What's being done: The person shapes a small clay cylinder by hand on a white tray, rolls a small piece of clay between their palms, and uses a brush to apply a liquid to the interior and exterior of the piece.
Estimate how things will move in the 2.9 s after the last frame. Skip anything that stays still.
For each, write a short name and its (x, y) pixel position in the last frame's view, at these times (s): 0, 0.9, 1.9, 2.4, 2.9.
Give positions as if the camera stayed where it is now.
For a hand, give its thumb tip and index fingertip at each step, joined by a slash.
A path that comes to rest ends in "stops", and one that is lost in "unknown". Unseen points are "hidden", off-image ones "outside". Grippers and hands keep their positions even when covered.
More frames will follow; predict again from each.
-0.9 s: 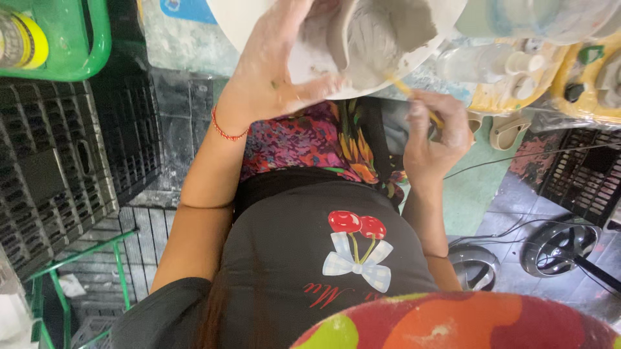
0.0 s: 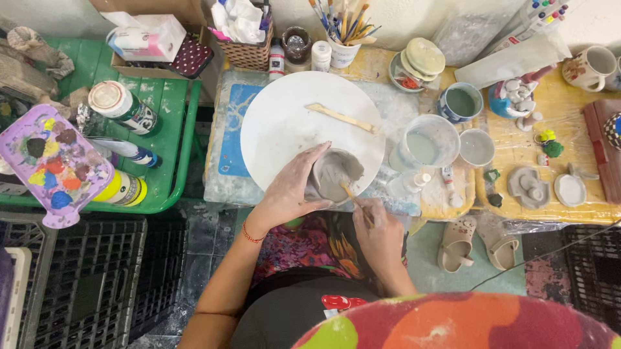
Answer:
thin wooden sculpting tool: (357, 203) (385, 215) (346, 216) (336, 221) (337, 220)
left hand: (332, 204)/(326, 144) (333, 205)/(325, 141) (325, 218)/(316, 154) (321, 224)/(318, 155) (324, 220)/(320, 156)
right hand: (357, 209)/(362, 202) (380, 216)/(392, 215) (344, 211)/(349, 214) (331, 217)/(339, 218) (338, 226)/(343, 224)

